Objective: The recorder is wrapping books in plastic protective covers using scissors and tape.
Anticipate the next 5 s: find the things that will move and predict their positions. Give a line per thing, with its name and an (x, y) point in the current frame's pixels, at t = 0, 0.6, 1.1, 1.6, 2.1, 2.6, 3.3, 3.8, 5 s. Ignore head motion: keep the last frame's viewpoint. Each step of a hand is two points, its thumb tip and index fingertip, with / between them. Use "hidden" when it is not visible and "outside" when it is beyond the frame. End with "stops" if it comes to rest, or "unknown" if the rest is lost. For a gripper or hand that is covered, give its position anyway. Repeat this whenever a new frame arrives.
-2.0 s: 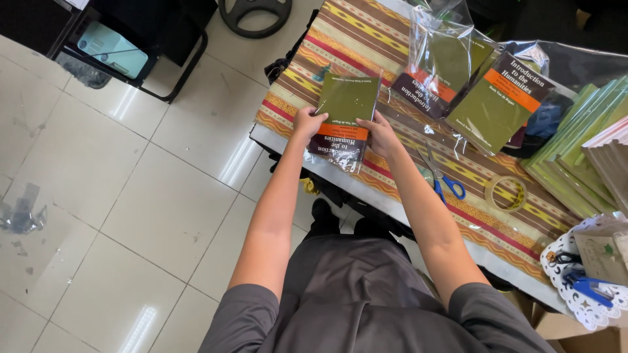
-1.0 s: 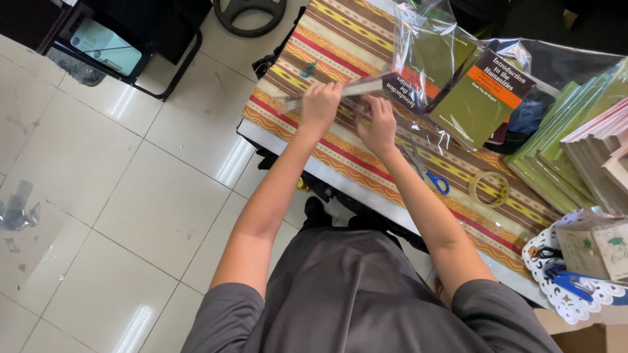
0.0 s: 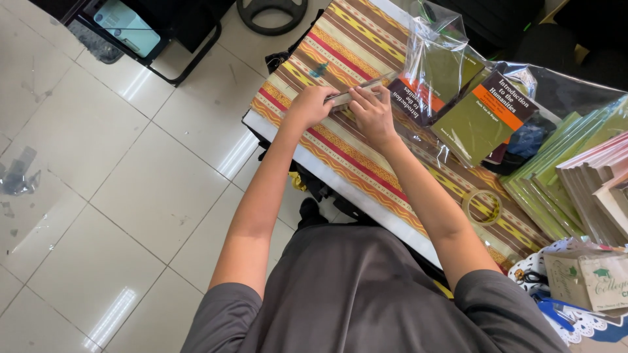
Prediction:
paperback book in clear plastic cover: (342, 98) (351, 111) (347, 124) (348, 118) (351, 114) stops
left hand: (334, 102)/(338, 91) (337, 125)/(345, 104) (354, 143)/(357, 134) (359, 148)/(358, 126) (353, 140)/(360, 125) (346, 139)/(354, 121) (350, 135)/(354, 118) (351, 134)/(356, 117) (354, 146)/(353, 118)
right hand: (353, 106)/(354, 104) (362, 118)/(362, 114) (372, 157)/(370, 151) (371, 151)/(369, 146) (371, 151)/(370, 145) (372, 153)/(369, 143) (375, 147)/(371, 140) (369, 147)/(370, 143) (373, 140)/(372, 135)

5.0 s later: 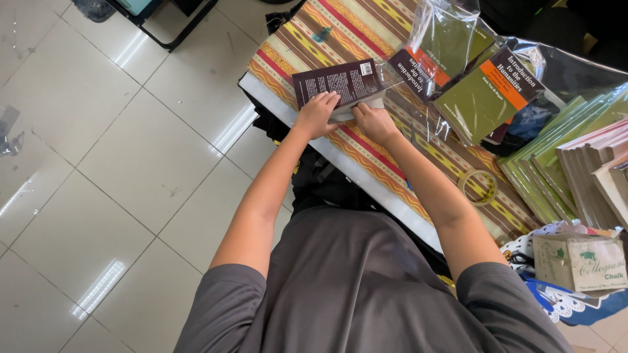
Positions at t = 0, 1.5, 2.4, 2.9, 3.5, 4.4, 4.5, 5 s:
left hand: (337, 124)/(338, 96) (336, 111)/(334, 96) (327, 107)/(330, 97) (324, 107)/(326, 97) (327, 110)/(327, 95) (327, 103)/(327, 91) (327, 103)/(327, 92) (326, 102)/(344, 84)
right hand: (357, 119)/(356, 114) (358, 110)/(364, 107) (360, 117)/(378, 107) (361, 112)/(371, 112) (368, 95)/(362, 94) (342, 137)/(340, 128) (343, 136)/(340, 128) (347, 130)/(341, 124)

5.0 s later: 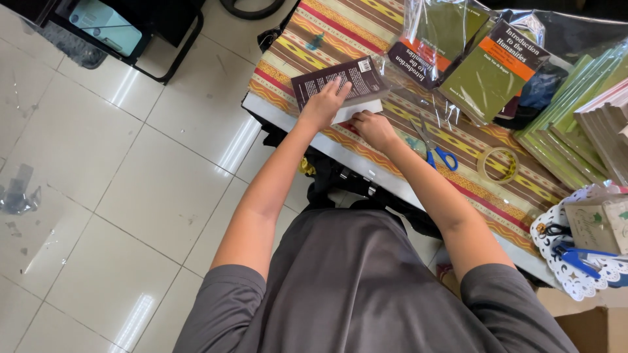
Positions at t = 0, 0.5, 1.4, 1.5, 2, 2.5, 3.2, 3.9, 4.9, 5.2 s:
paperback book in clear plastic cover: (337, 88) (344, 90) (349, 83) (349, 82) (350, 84) (356, 86) stops
left hand: (333, 105)/(347, 84) (348, 119)/(348, 117) (355, 131)/(354, 127) (357, 130)/(356, 122) (364, 136)/(355, 114) (366, 140)/(359, 114) stops
right hand: (358, 129)/(350, 124) (362, 130)/(360, 121) (366, 108)/(365, 104) (365, 109)/(364, 104) (368, 111)/(366, 107) (387, 110)/(381, 104) (379, 115)/(362, 96) (373, 114)/(363, 96) (342, 104)/(348, 68) (345, 102)/(349, 70)

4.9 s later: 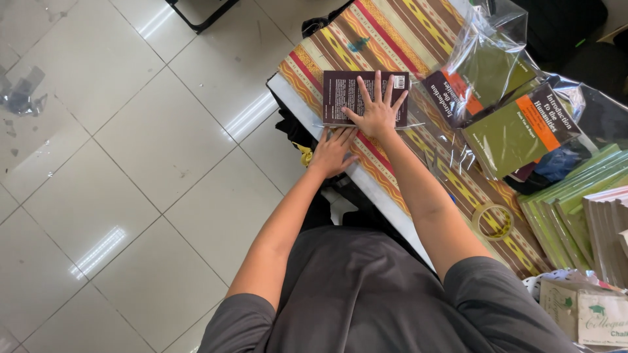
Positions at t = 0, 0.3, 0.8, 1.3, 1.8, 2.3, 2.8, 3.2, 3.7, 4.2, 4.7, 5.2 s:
small strip of clear tape: hidden hidden hidden hidden hidden hidden (344, 171) (343, 171) (354, 176) (371, 142) stops
left hand: (359, 157)/(355, 126) (357, 156)/(354, 127) (344, 143)/(354, 120) (343, 132)/(362, 100) (343, 132)/(362, 102) (343, 133)/(360, 109) (343, 134)/(361, 106) (343, 133)/(358, 112) (343, 136)/(358, 110) (353, 128)/(361, 100) (353, 143)/(364, 105) (347, 141)/(358, 109)
right hand: (341, 111)/(359, 76) (345, 110)/(360, 79) (357, 156)/(359, 146) (333, 175)/(335, 168) (333, 174)/(332, 170) (336, 174)/(331, 166) (339, 173)/(339, 168) (342, 175)/(339, 168) (351, 181)/(343, 170) (366, 148)/(367, 138) (368, 137)/(370, 128) (369, 141)/(374, 132)

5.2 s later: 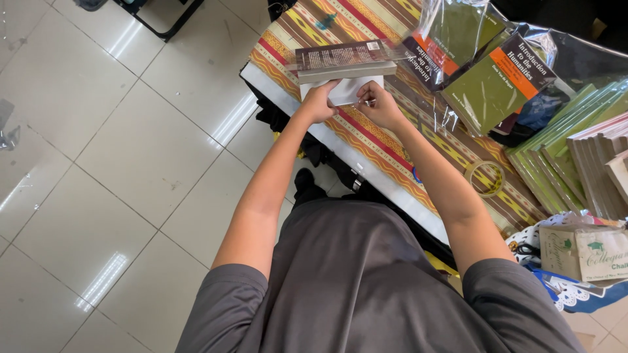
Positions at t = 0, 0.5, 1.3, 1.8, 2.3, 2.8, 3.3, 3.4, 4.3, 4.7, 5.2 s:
paperback book in clear plastic cover: (343, 67) (345, 69) (345, 70) (346, 70) (351, 72) (346, 68) (345, 68) (345, 68) (352, 67) (354, 66) (358, 59)
small strip of clear tape: (357, 104) (358, 105) (353, 111) (347, 112) (350, 111) hidden hidden hidden hidden hidden hidden
left hand: (335, 111)/(341, 77) (335, 113)/(343, 83) (335, 114)/(345, 83) (338, 111)/(345, 85) (338, 114)/(348, 85) (335, 109)/(344, 84) (344, 105)/(344, 91) (345, 104)/(344, 89) (346, 105)/(347, 85) (345, 115)/(335, 105) (363, 125)/(350, 130)
right hand: (355, 106)/(359, 95) (356, 106)/(356, 104) (354, 112)/(357, 109) (351, 113)/(350, 107) (356, 111)/(355, 107) (369, 107)/(363, 97) (363, 100)/(351, 90) (361, 99)/(351, 88) (359, 96)/(350, 83) (361, 92)/(352, 80) (366, 85)/(357, 75)

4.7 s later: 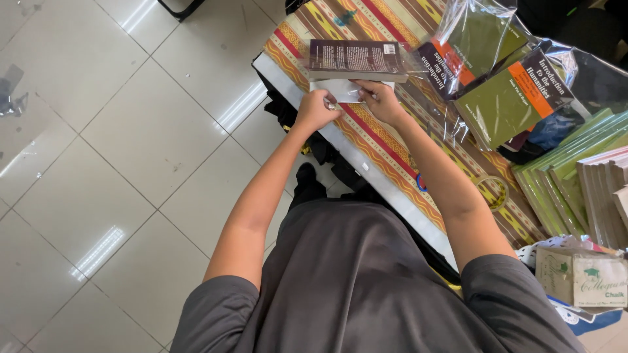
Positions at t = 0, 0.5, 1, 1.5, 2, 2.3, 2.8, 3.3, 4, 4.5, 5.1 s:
paperback book in clear plastic cover: (355, 65) (361, 58) (370, 54) (373, 56) (374, 54) stops
left hand: (341, 114)/(332, 103) (359, 127)/(345, 130) (357, 140)/(345, 146) (363, 133)/(350, 139) (362, 138)/(341, 136) (373, 138)/(325, 121) (359, 142)/(338, 132) (383, 126)/(372, 115) (359, 146)/(362, 116) (364, 144)/(353, 127) (359, 147)/(362, 138)
right hand: (360, 92)/(352, 80) (366, 86)/(358, 74) (376, 79)/(368, 65) (378, 81)/(369, 67) (378, 81)/(370, 68) (379, 81)/(371, 69) (383, 85)/(374, 73) stops

